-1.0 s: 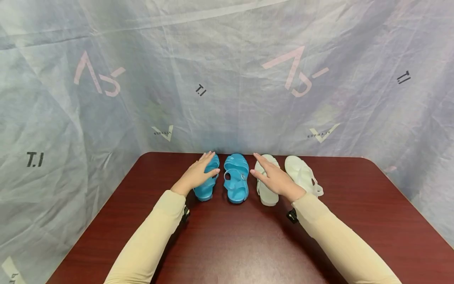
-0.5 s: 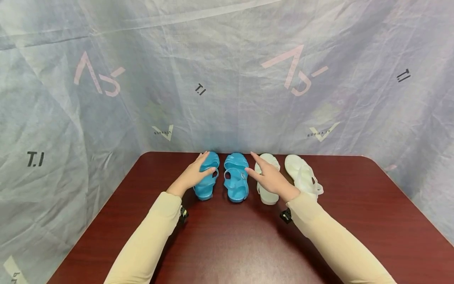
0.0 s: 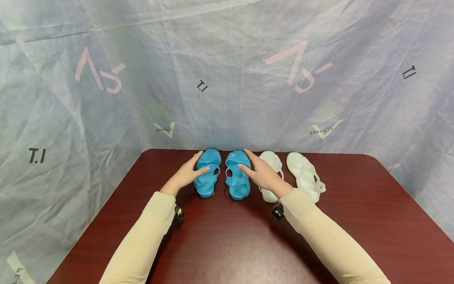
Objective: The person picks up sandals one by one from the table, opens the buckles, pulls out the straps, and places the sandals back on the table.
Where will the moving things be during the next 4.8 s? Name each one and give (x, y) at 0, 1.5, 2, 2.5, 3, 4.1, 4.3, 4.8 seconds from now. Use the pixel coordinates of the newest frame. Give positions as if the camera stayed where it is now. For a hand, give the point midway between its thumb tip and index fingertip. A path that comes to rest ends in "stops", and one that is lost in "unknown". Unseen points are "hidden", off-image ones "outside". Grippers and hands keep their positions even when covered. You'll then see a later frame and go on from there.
left hand: (205, 160) (195, 167) (195, 169) (197, 172) (197, 174) stops
right hand: (242, 157) (221, 162) (217, 166) (213, 168) (211, 173) (214, 177) stops

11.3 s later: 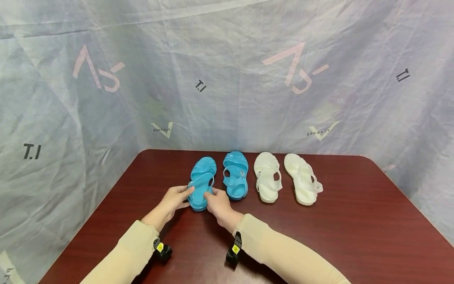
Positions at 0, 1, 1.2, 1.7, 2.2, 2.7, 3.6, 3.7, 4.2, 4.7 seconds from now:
blue plastic sandal: (201, 183) (201, 185) (201, 185) (201, 187) (200, 188) (201, 188) (199, 192) (199, 193) stops
right hand: (208, 190) (208, 193) (208, 193) (208, 196) (207, 198) (208, 197) (206, 202) (206, 203) (208, 195) (194, 177)

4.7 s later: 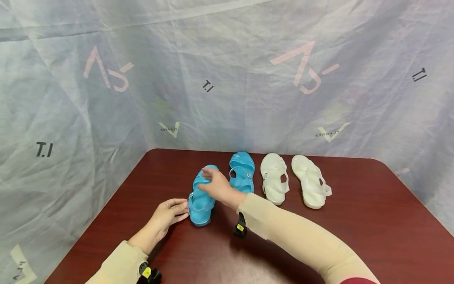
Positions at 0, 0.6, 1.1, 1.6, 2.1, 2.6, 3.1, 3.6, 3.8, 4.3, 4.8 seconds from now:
right hand: (199, 177) (193, 192) (193, 196) stops

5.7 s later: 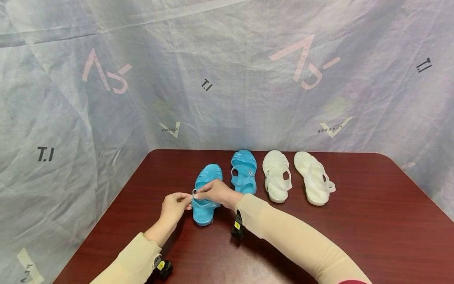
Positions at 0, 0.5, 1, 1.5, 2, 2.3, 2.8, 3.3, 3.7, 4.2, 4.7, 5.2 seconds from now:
left hand: (192, 197) (191, 197) (191, 195) (193, 191) (193, 190) (194, 190) (194, 188) (192, 193) (192, 191) (188, 188) (195, 194) (198, 195)

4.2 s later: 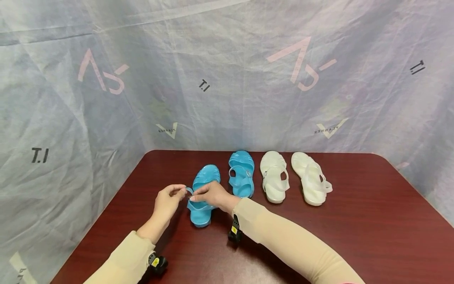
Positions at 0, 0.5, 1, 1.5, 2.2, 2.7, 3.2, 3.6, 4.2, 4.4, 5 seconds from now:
left hand: (186, 189) (193, 195) stops
right hand: (191, 198) (193, 197) (195, 195) (197, 195) (198, 196) (200, 195) (202, 197) stops

